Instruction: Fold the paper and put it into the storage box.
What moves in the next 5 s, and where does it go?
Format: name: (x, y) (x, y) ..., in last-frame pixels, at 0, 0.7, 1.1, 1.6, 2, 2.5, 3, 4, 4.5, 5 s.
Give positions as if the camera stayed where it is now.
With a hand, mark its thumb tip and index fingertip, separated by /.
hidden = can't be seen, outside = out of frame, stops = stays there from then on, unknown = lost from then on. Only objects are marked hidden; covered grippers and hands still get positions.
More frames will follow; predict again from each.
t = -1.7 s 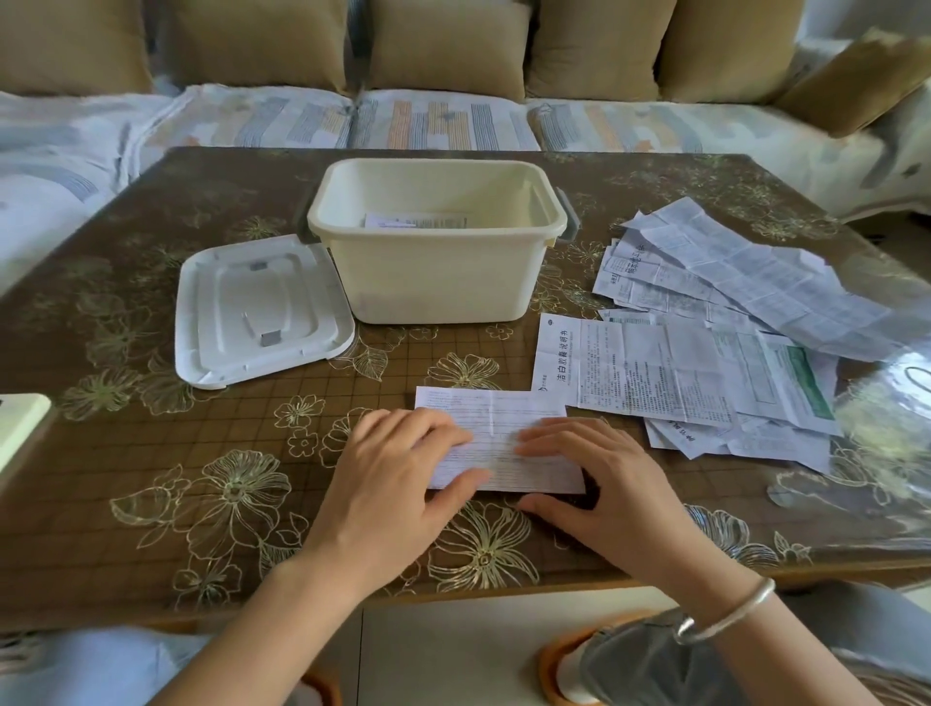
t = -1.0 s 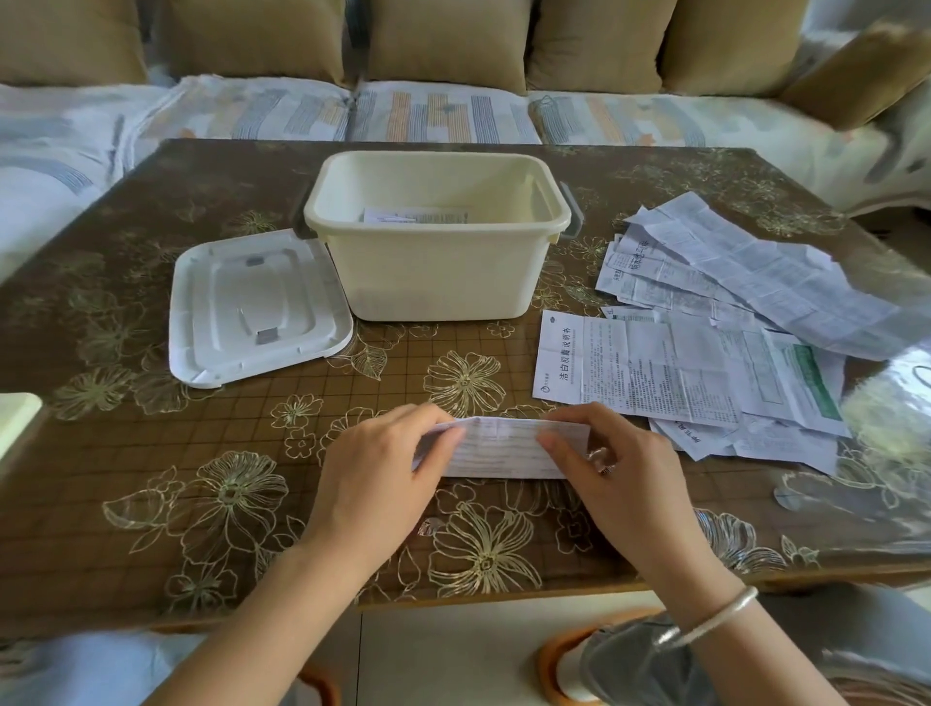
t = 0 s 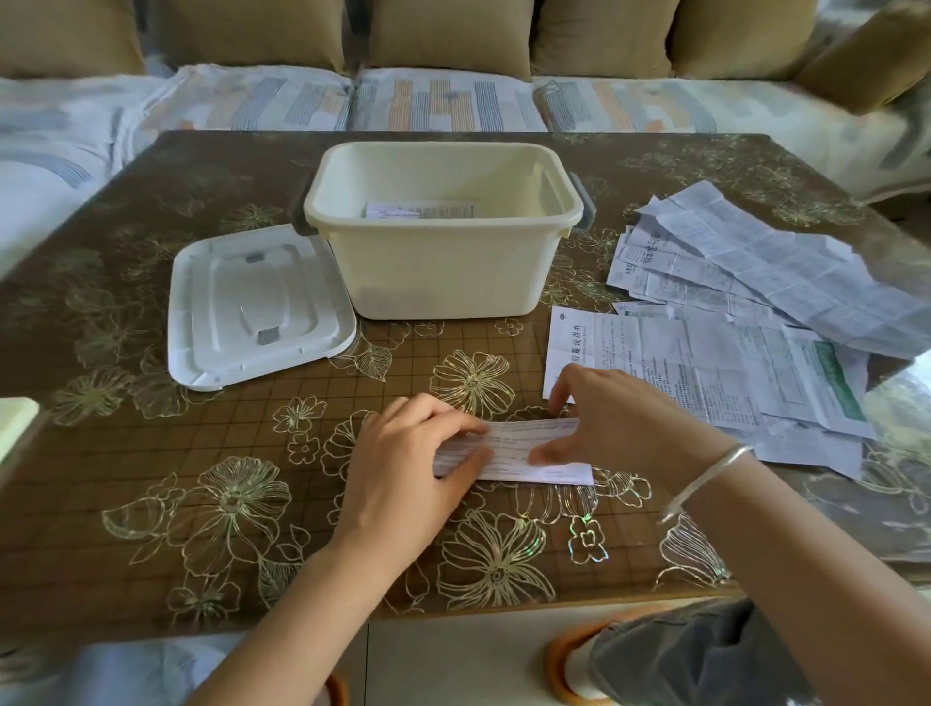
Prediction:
white leaflet with fine print: (512, 451) (470, 436) (456, 443) (454, 425) (463, 161) (441, 217) (446, 214) (395, 215) hidden hidden
left hand: (491, 448)/(485, 425) (495, 468)/(488, 425) (444, 473)/(464, 427) (436, 417)/(441, 422) (339, 133)/(355, 136) (363, 215)/(387, 232) (376, 220)/(390, 233) (356, 166)/(389, 186) (483, 201)/(516, 210) (539, 408)/(576, 390)
right hand: (521, 455)/(549, 405) (514, 451)/(483, 440) (489, 496)/(467, 459) (459, 445)/(474, 439) (480, 156)/(484, 149) (445, 191)/(448, 194) (451, 184)/(453, 187) (396, 220)/(390, 211) (586, 213)/(568, 201) (631, 348)/(630, 323)

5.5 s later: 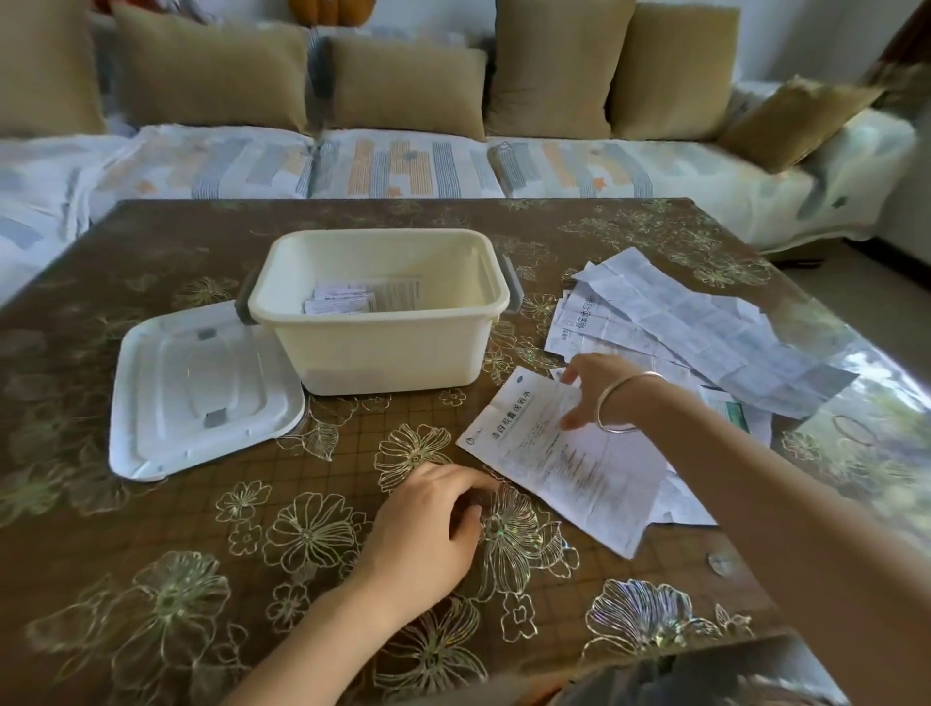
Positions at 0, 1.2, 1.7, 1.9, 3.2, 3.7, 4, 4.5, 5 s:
white leaflet with large black title: (570, 457) (436, 516) (423, 510) (427, 512) (437, 533) (440, 533) (444, 534) (435, 532) (391, 531)
left hand: (478, 497)/(506, 472) (388, 554)/(374, 556) (382, 554)/(345, 510) (377, 553)/(364, 491) (398, 537)/(385, 503) (391, 537)/(410, 519) (427, 548)/(427, 511) (430, 555)/(428, 512) (356, 535)/(399, 479)
right hand: (556, 424)/(566, 387) (483, 537)/(497, 537) (474, 526)/(490, 473) (476, 527)/(484, 474) (459, 531)/(470, 507) (449, 528)/(467, 486) (449, 535)/(470, 484) (450, 499)/(457, 514) (420, 562)/(399, 545)

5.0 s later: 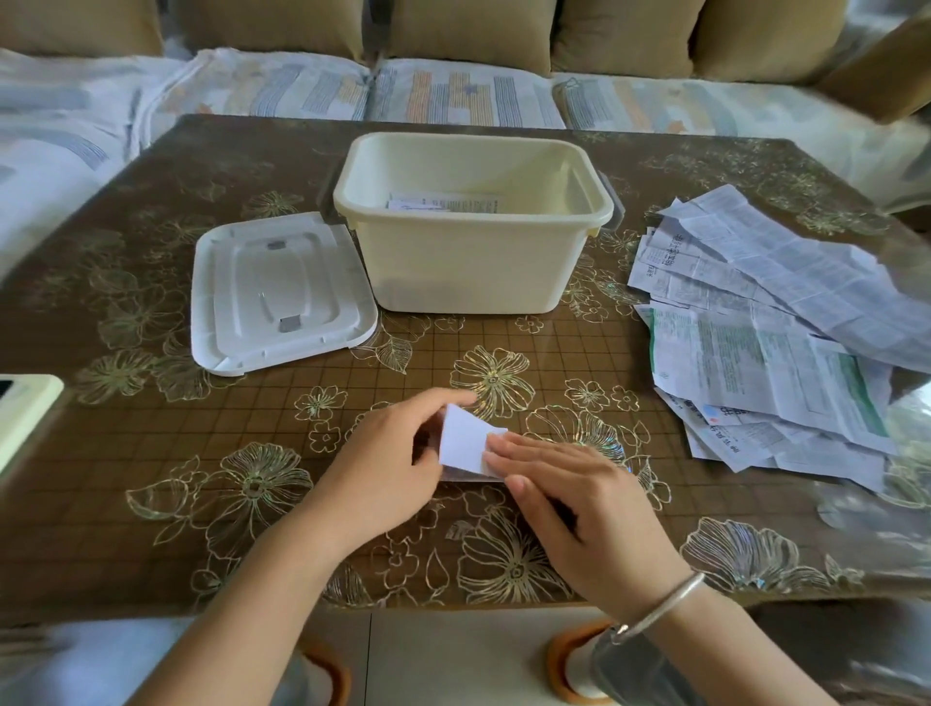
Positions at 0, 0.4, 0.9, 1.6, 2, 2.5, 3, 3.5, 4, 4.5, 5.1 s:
white leaflet with large black title: (471, 444) (467, 453) (464, 425) (456, 193) (444, 203) (462, 215) (452, 213) (421, 223) hidden hidden hidden
leaflet with green header: (767, 376) (767, 376) (767, 376) (767, 376) (767, 376) (767, 376) (767, 376) (767, 376) (767, 376) (732, 380) (564, 449)
leaflet with blue and red logos: (723, 418) (723, 418) (723, 418) hidden hidden hidden hidden hidden hidden hidden (656, 486)
left hand: (433, 446)/(479, 394) (439, 464)/(453, 452) (446, 434)/(449, 414) (365, 135)/(378, 142) (383, 139)/(395, 147) (396, 212)/(407, 226) (405, 217)/(423, 236) (393, 179)/(407, 201) (453, 148)/(495, 169) (585, 339)/(613, 335) (548, 407)/(528, 370)
right hand: (508, 473)/(482, 456) (496, 479)/(481, 467) (481, 408)/(474, 409) (456, 168)/(455, 172) (443, 172)/(444, 177) (464, 191)/(463, 192) (447, 182)/(446, 184) (422, 215)/(421, 224) (546, 153)/(529, 146) (665, 403)/(674, 358) (630, 394)/(656, 347)

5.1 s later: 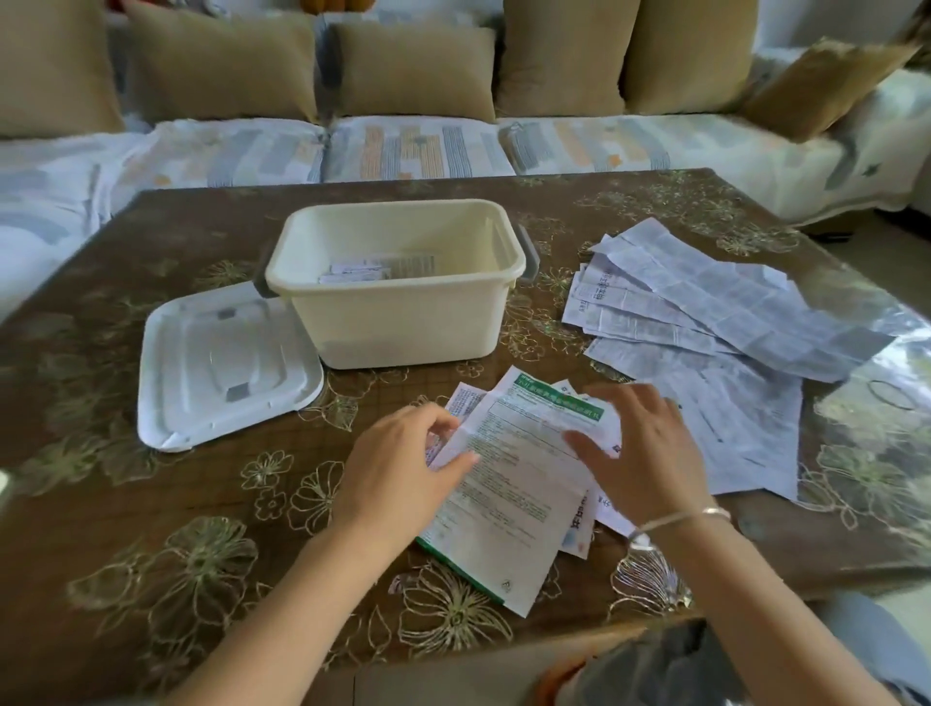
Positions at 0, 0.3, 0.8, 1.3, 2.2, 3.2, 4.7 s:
leaflet with green header: (509, 488) (512, 475) (479, 348) (423, 481) (428, 479) (419, 493) (422, 494)
leaflet with blue and red logos: (579, 521) (517, 497) stops
white leaflet with bold black lettering: (614, 512) (605, 481) stops
left hand: (483, 452)/(464, 417) (494, 469)/(460, 394) (378, 375)/(378, 360) (384, 539)/(384, 518) (381, 512)/(368, 457) (380, 510)/(369, 506) (349, 519)/(392, 493)
right hand: (560, 431)/(582, 383) (548, 445)/(583, 375) (562, 380)/(544, 331) (467, 530)/(459, 512) (468, 496)/(457, 454) (438, 477)/(454, 478) (496, 492)/(466, 460)

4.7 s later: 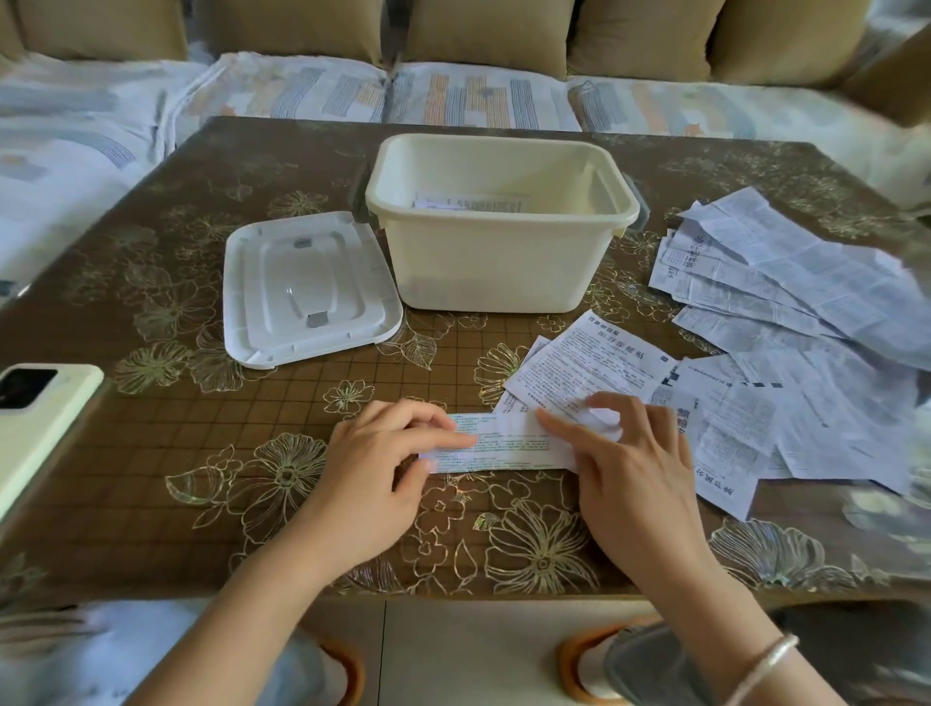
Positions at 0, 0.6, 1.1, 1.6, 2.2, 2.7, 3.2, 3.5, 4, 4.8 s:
leaflet with green header: (499, 441) (498, 440) (494, 433) (456, 432) (455, 435) (457, 367) (507, 188) (487, 211) (477, 213) (465, 233)
left hand: (429, 455)/(477, 434) (496, 450)/(486, 412) (503, 453)/(491, 413) (482, 455)/(453, 371) (438, 460)/(438, 462) (445, 343)/(452, 341) (432, 143)/(463, 155) (431, 203)/(451, 218) (451, 213)/(451, 228) (439, 227)/(427, 226)
right hand: (579, 448)/(549, 412) (515, 442)/(538, 398) (529, 369)/(529, 404) (514, 481)/(462, 440) (492, 487)/(453, 450) (468, 361)/(470, 351) (513, 162)/(515, 168) (497, 188)/(493, 189) (487, 185)/(478, 189) (439, 237)/(457, 218)

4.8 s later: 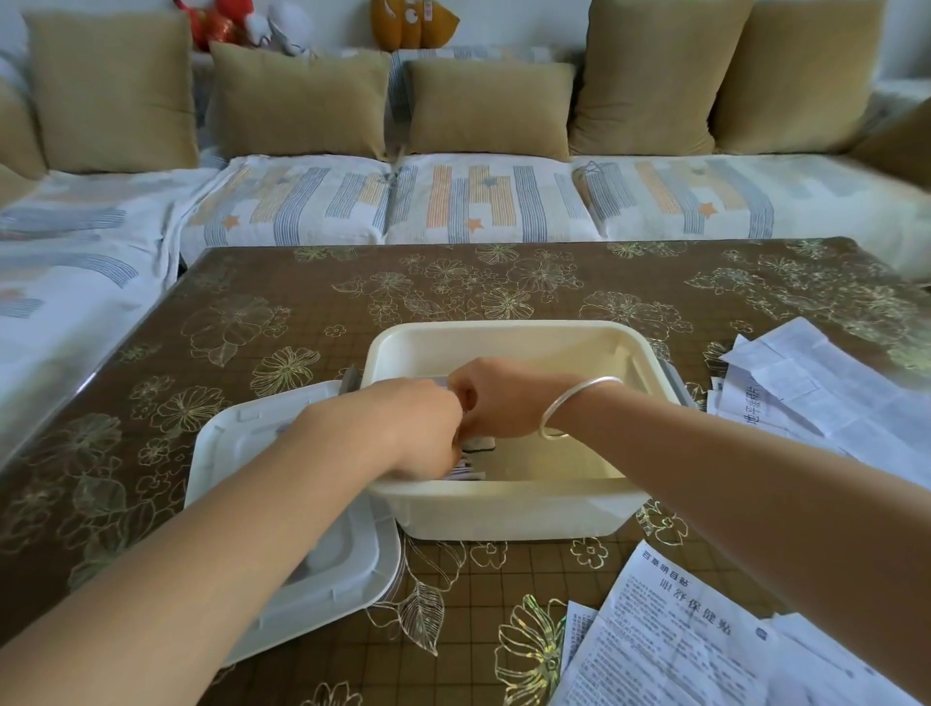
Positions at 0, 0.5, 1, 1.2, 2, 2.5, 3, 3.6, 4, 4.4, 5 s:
small white leaflet with dark corner logo: (666, 640) (666, 640) (666, 640) (666, 640) (681, 670) outside outside outside outside outside outside
left hand: (443, 436)/(426, 453) (433, 356)/(444, 373) (433, 383)/(461, 391) (487, 412)/(523, 416) outside outside/(500, 674) outside outside outside outside outside
right hand: (444, 437)/(464, 418) (434, 411)/(446, 406) (491, 360)/(467, 369) (629, 421)/(597, 418) (725, 618)/(752, 621) outside outside outside outside outside outside

